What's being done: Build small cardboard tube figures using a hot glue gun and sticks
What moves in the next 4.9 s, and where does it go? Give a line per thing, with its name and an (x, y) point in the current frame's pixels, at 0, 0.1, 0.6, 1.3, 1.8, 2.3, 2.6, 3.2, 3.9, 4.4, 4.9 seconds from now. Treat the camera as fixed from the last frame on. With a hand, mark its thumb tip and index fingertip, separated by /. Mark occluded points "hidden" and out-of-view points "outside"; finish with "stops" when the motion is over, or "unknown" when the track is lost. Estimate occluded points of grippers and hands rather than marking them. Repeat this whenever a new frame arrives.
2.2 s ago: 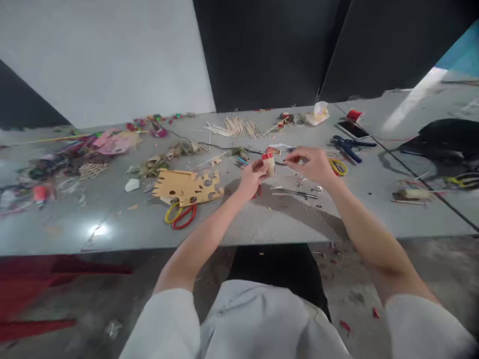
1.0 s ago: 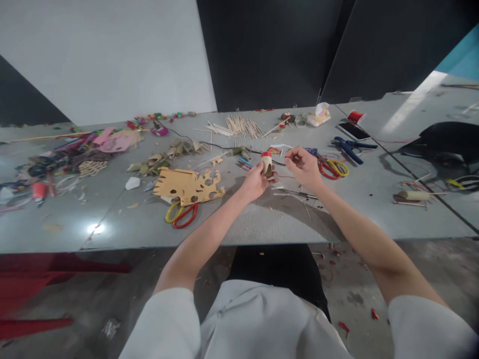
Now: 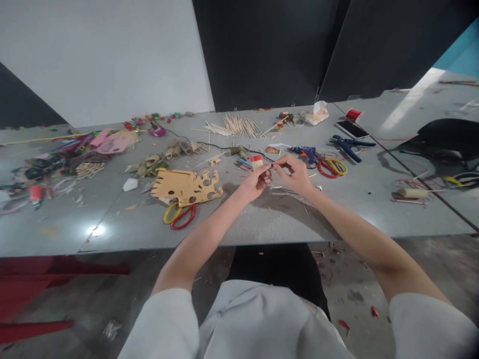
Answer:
right hand: (275, 166)/(274, 167) (274, 165)/(273, 165) (273, 168)/(274, 168) (274, 166)/(272, 167) (274, 168)/(273, 169) (273, 167)/(273, 169) (272, 166)/(272, 168) (284, 163)/(280, 166) (272, 167)/(271, 168) stops

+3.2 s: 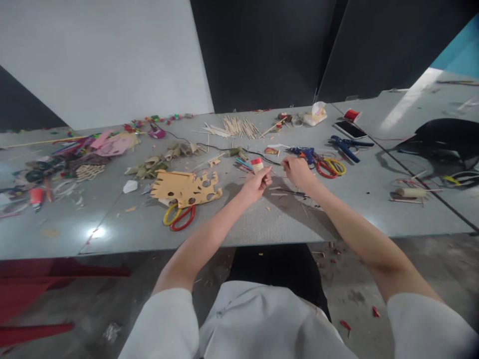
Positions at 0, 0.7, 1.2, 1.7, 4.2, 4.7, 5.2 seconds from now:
left hand: (275, 166)/(266, 172) (272, 166)/(264, 170) (274, 166)/(265, 171) (276, 167)/(265, 172) (275, 180)/(270, 168) stops
right hand: (283, 163)/(279, 166) (271, 168)/(270, 169) (272, 168)/(270, 168) (272, 167)/(270, 168) (276, 165)/(270, 165) (276, 164)/(269, 162) (276, 165)/(270, 166)

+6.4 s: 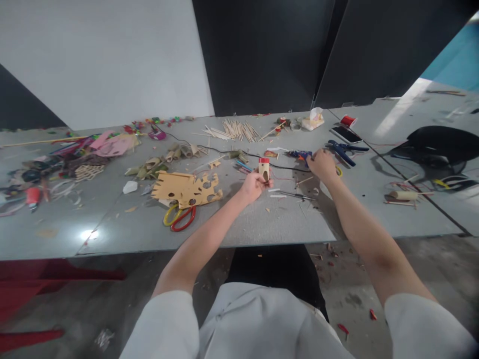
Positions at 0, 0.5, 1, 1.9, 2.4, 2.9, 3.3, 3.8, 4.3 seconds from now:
blue hot glue gun: (302, 155) (305, 146) (305, 138) (291, 144) stops
left hand: (265, 181)/(268, 170) (264, 180)/(268, 169) (263, 172)/(266, 166) (262, 163)/(267, 161) stops
right hand: (310, 156)/(314, 157) (310, 150)/(313, 152) (297, 148)/(303, 147) (290, 154)/(293, 145) stops

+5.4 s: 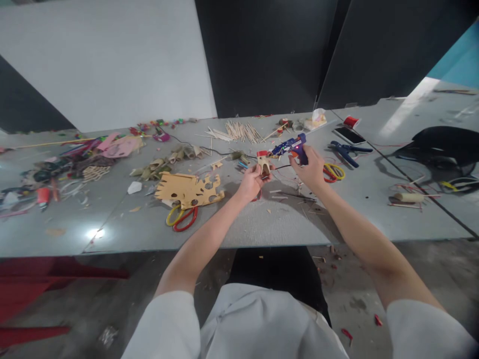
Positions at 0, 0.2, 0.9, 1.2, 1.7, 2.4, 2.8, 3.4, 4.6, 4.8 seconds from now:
blue hot glue gun: (292, 146) (292, 146) (291, 145) (290, 145) (291, 146) (292, 145) (292, 145) (309, 139) (305, 156) (305, 156)
right hand: (290, 157)/(297, 148) (291, 157)/(296, 148) (292, 156)/(295, 149) (293, 156)/(295, 151) (294, 155)/(295, 151) (293, 155)/(295, 149) (291, 156)/(296, 147) (303, 149)/(299, 142) (296, 179)/(298, 179) (295, 180)/(297, 180)

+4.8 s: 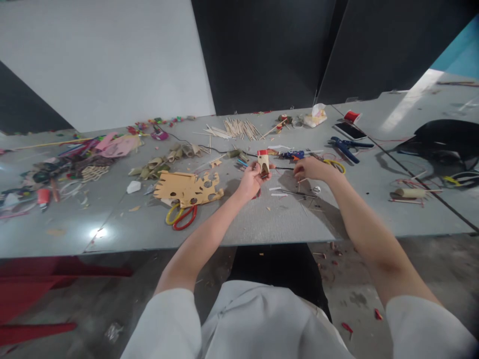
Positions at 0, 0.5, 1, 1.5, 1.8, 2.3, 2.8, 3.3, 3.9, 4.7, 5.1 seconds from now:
left hand: (263, 161)/(264, 163) (267, 164)/(264, 162) (271, 167)/(267, 164) stops
right hand: (294, 177)/(297, 177) (286, 158)/(283, 159) (281, 161)/(275, 159) (279, 163)/(272, 161) stops

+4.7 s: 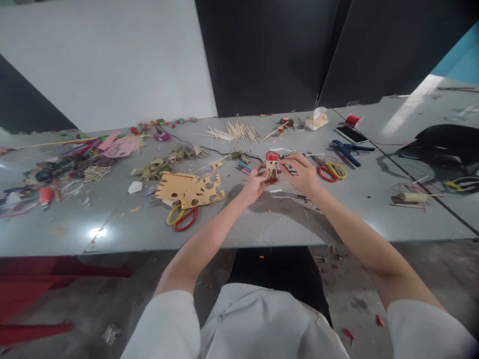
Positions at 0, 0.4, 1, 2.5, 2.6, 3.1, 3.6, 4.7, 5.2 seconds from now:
cardboard tube figure with red top: (272, 167) (272, 167) (272, 166) (261, 163) (260, 162) (263, 164) (266, 171) (271, 177) (278, 180)
left hand: (273, 169)/(270, 168) (273, 170)/(271, 169) (273, 170)/(271, 169) (261, 163)/(264, 160) (259, 162)/(262, 159) (269, 169)/(262, 162) (268, 179)/(266, 166) (274, 187)/(273, 171) (255, 171)/(257, 166)
right hand: (281, 167)/(277, 164) (280, 168)/(276, 165) (281, 167)/(276, 166) (301, 150)/(305, 160) (301, 150)/(308, 162) (300, 153)/(308, 165) (296, 154)/(306, 167) (301, 153)/(307, 166) (327, 149)/(326, 158)

